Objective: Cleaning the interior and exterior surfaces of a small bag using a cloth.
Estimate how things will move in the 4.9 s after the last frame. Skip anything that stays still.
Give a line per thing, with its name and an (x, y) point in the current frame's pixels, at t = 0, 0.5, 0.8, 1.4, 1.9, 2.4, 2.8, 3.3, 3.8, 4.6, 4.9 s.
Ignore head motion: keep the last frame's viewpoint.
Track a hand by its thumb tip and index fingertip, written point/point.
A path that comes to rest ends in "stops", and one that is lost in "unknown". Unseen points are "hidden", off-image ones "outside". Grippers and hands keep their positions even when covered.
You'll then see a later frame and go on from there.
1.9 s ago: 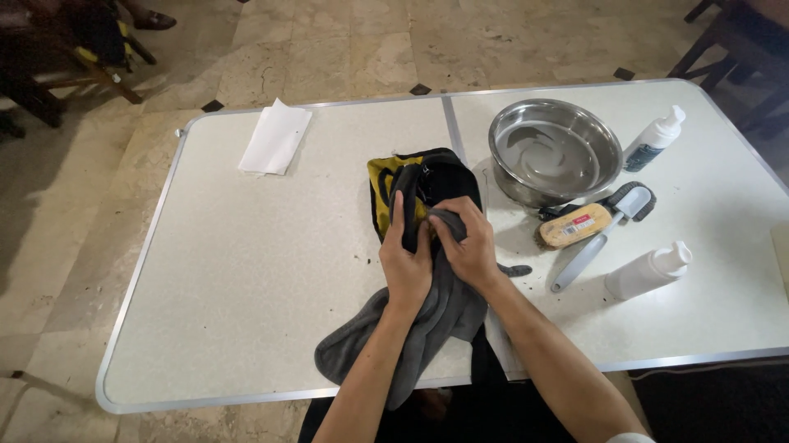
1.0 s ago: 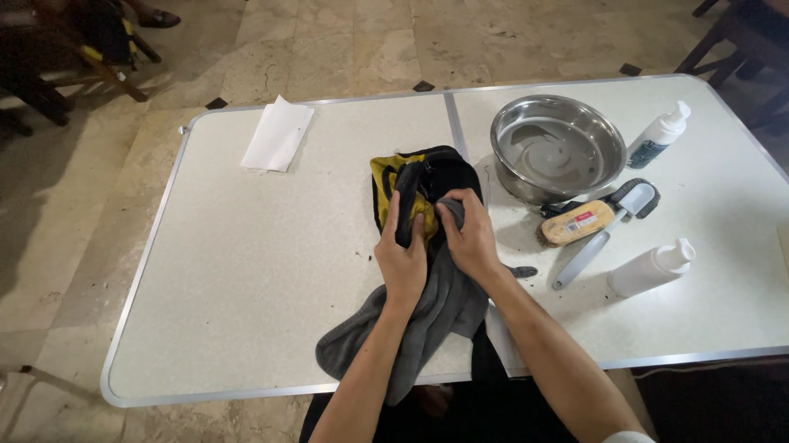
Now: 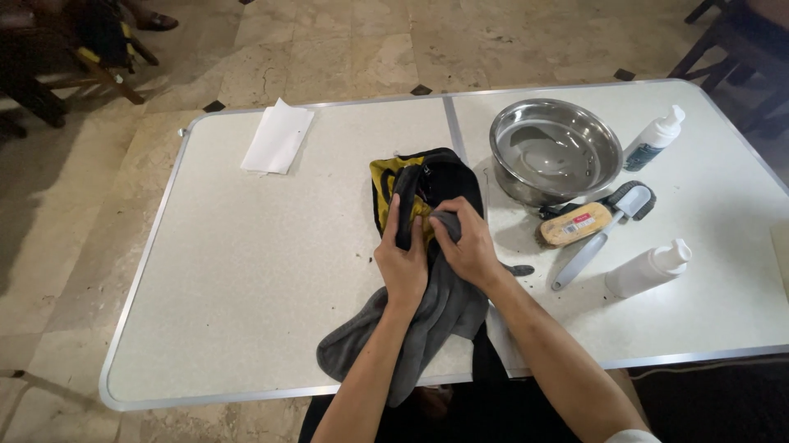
left hand: (415, 224)/(393, 197) (410, 219)/(387, 191) (413, 220)/(388, 193) (410, 221)/(386, 194) (410, 218)/(387, 192) (402, 217)/(380, 194) (405, 218)/(381, 196) (401, 218)/(380, 195) (405, 219)/(381, 194) (400, 219)/(379, 199) (398, 218)/(377, 198)

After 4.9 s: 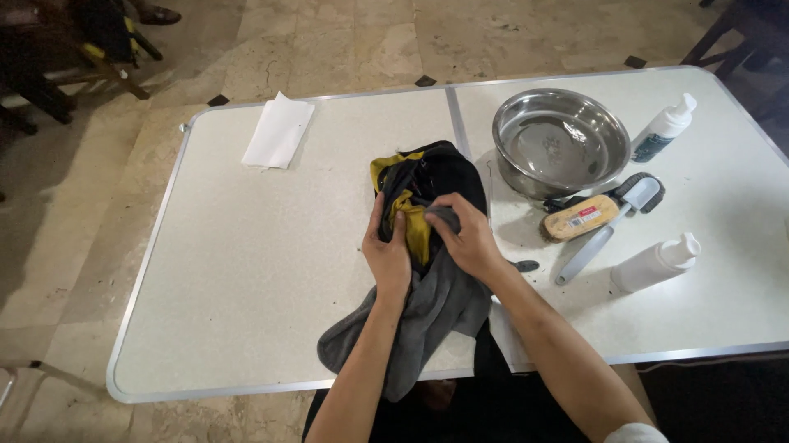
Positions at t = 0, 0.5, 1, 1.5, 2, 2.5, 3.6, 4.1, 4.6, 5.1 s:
left hand: (398, 213)/(377, 192) (398, 213)/(376, 191) (397, 214)/(376, 192) (398, 213)/(377, 191) (404, 214)/(383, 190) (400, 213)/(381, 191) (403, 212)/(385, 189) (406, 207)/(367, 180) (403, 199)/(398, 195) (397, 200)/(374, 164)
right hand: (428, 214)/(432, 208) (432, 213)/(436, 207) (438, 207)/(441, 202) (428, 215)/(432, 210) (445, 202)/(447, 198) (426, 220)/(425, 202) (448, 199)/(445, 201) (427, 226)/(437, 235) (428, 216)/(427, 211) (419, 218)/(427, 197)

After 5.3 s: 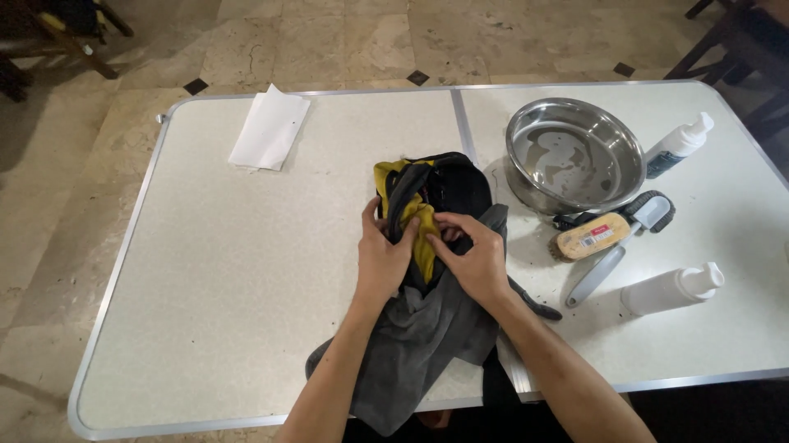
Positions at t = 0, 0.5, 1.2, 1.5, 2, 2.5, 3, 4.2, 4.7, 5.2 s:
left hand: (419, 220)/(375, 201) (433, 220)/(386, 195) (427, 223)/(385, 197) (427, 223)/(387, 197) (425, 224)/(387, 197) (424, 227)/(389, 195) (425, 226)/(387, 193) (435, 231)/(392, 194) stops
right hand: (430, 235)/(436, 215) (443, 224)/(442, 217) (444, 224)/(440, 219) (448, 222)/(442, 221) (450, 219)/(445, 218) (448, 218)/(444, 212) (438, 227)/(438, 217) (444, 227)/(440, 225) (454, 226)/(450, 223) (446, 229)/(444, 227)

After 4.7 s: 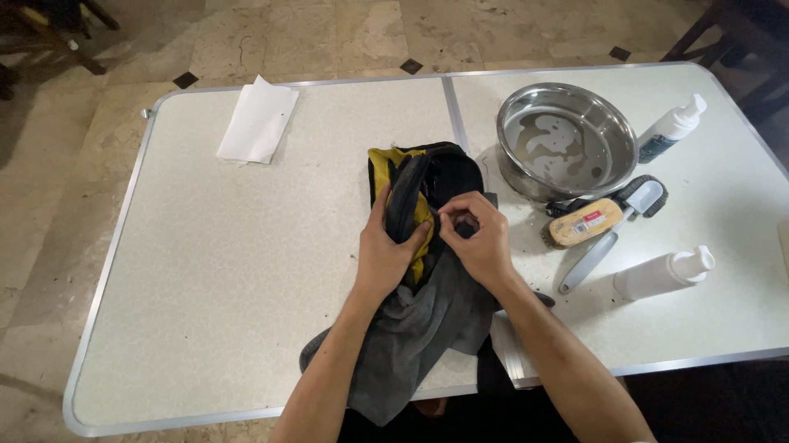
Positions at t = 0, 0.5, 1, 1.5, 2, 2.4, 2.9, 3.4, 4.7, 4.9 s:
left hand: (429, 221)/(384, 184) (428, 221)/(383, 182) (428, 221)/(381, 184) (424, 216)/(381, 183) (425, 217)/(380, 184) (424, 216)/(380, 183) (429, 224)/(384, 171) (423, 224)/(386, 172) (412, 212)/(376, 181) (410, 210)/(376, 181)
right hand: (445, 215)/(442, 212) (438, 219)/(436, 216) (436, 218)/(432, 217) (434, 219)/(432, 213) (440, 218)/(438, 218) (436, 220)/(432, 218) (439, 214)/(433, 210) (441, 219)/(437, 218) (428, 224)/(431, 236) (433, 220)/(434, 234)

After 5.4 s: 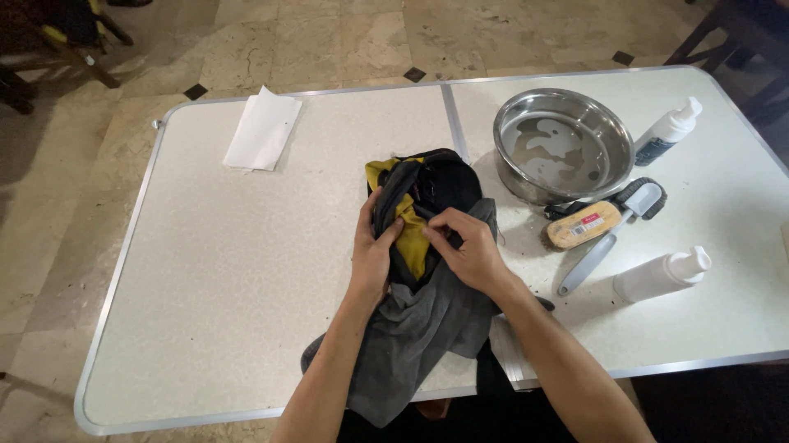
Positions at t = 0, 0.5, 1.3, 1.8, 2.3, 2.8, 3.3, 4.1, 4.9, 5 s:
left hand: (398, 218)/(379, 189) (391, 217)/(384, 201) (382, 206)/(397, 200) (391, 201)/(404, 200) (407, 203)/(410, 212) (393, 197)/(413, 204) (390, 200)/(409, 204) (402, 206)/(404, 210) (422, 224)/(414, 213) (422, 225)/(415, 214)
right hand: (426, 226)/(426, 233) (424, 228)/(420, 216) (448, 206)/(436, 203) (454, 213)/(443, 208) (438, 213)/(433, 216) (446, 208)/(440, 202) (436, 210)/(433, 197) (442, 213)/(442, 198) (435, 217)/(432, 216) (439, 216)/(435, 216)

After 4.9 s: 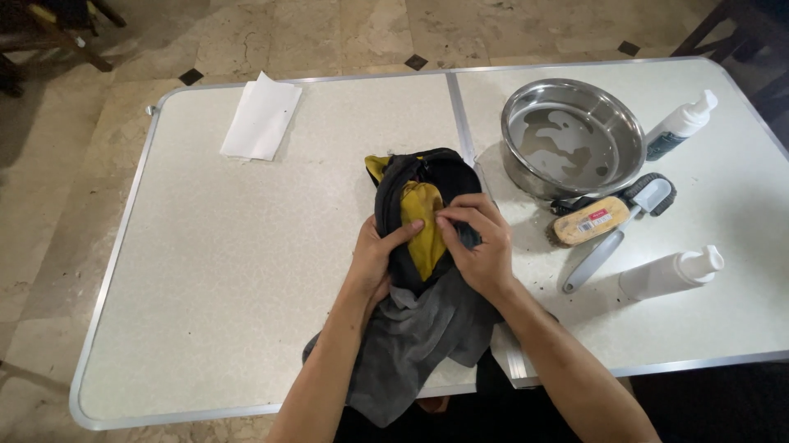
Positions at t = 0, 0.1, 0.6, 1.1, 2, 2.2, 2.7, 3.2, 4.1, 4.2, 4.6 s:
black and yellow bag: (424, 215) (423, 216) (424, 218) (424, 217) (423, 216) (422, 217) (417, 213) (414, 212) (410, 212) (400, 207) (396, 194)
left hand: (428, 221)/(419, 209) (428, 221)/(421, 210) (433, 223)/(421, 212) (431, 219)/(418, 212) (420, 215)/(404, 201) (408, 214)/(395, 202) (385, 187)/(404, 182) (397, 205)/(396, 200) (411, 224)/(396, 200) (397, 223)/(383, 198) (401, 238)/(393, 192)
right hand: (442, 214)/(438, 213) (445, 212)/(442, 212) (451, 210)/(443, 220) (465, 195)/(463, 192) (479, 189)/(479, 219) (438, 222)/(442, 224) (452, 211)/(455, 211) (444, 212)/(444, 206) (457, 204)/(453, 191) (457, 219)/(459, 198) (430, 218)/(429, 212)

